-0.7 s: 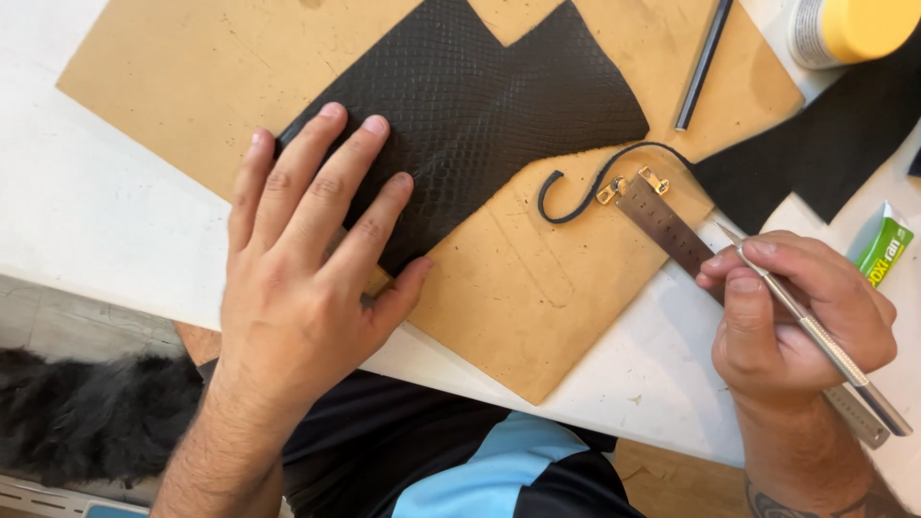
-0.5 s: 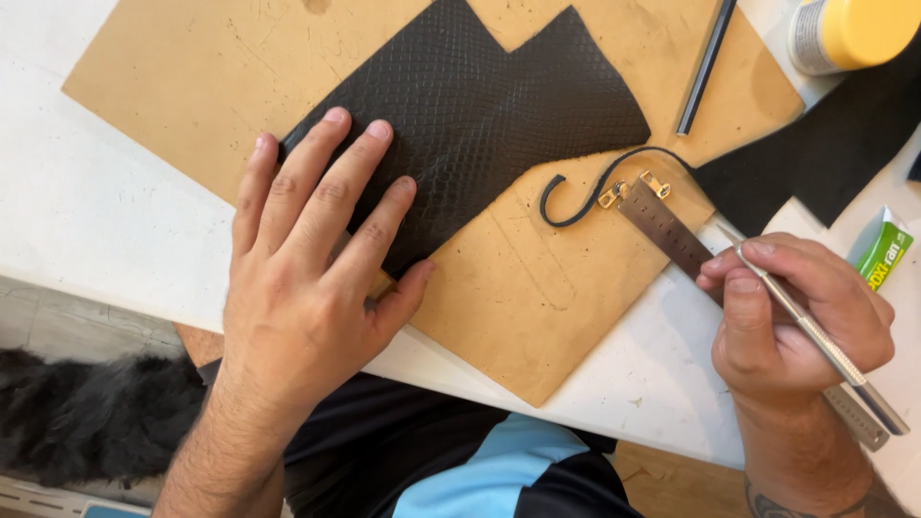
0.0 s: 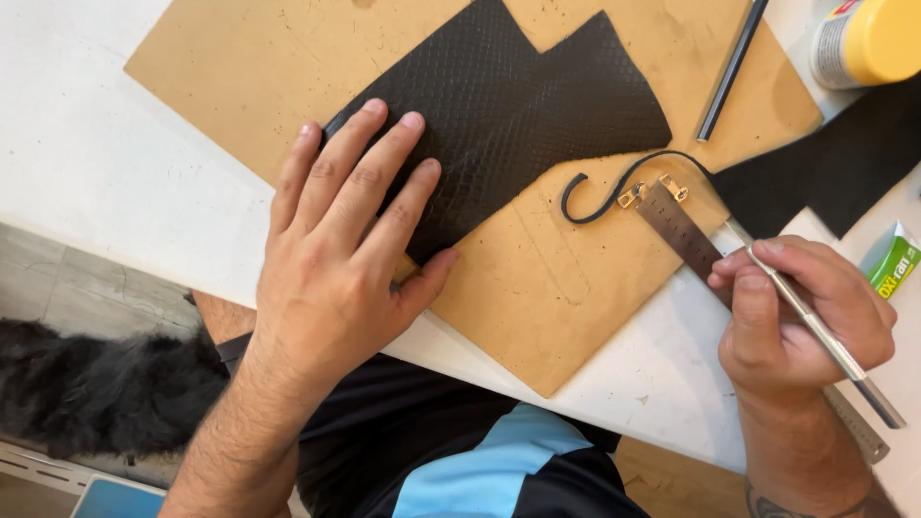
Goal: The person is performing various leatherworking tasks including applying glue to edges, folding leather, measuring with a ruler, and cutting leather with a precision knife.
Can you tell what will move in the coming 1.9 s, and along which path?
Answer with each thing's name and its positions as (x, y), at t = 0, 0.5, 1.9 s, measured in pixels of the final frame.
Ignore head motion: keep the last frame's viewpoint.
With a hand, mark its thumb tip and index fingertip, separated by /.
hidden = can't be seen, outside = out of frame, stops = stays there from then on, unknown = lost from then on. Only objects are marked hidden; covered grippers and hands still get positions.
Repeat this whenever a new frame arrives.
silver precision knife: (816, 325) (805, 320) (441, 80)
black textured leather piece: (486, 121) (477, 124) (388, 89)
left hand: (454, 230)/(433, 172) (446, 232)/(406, 174) (399, 309)/(395, 258)
right hand: (756, 263)/(759, 248) (741, 257)/(746, 242) (384, 181)/(386, 191)

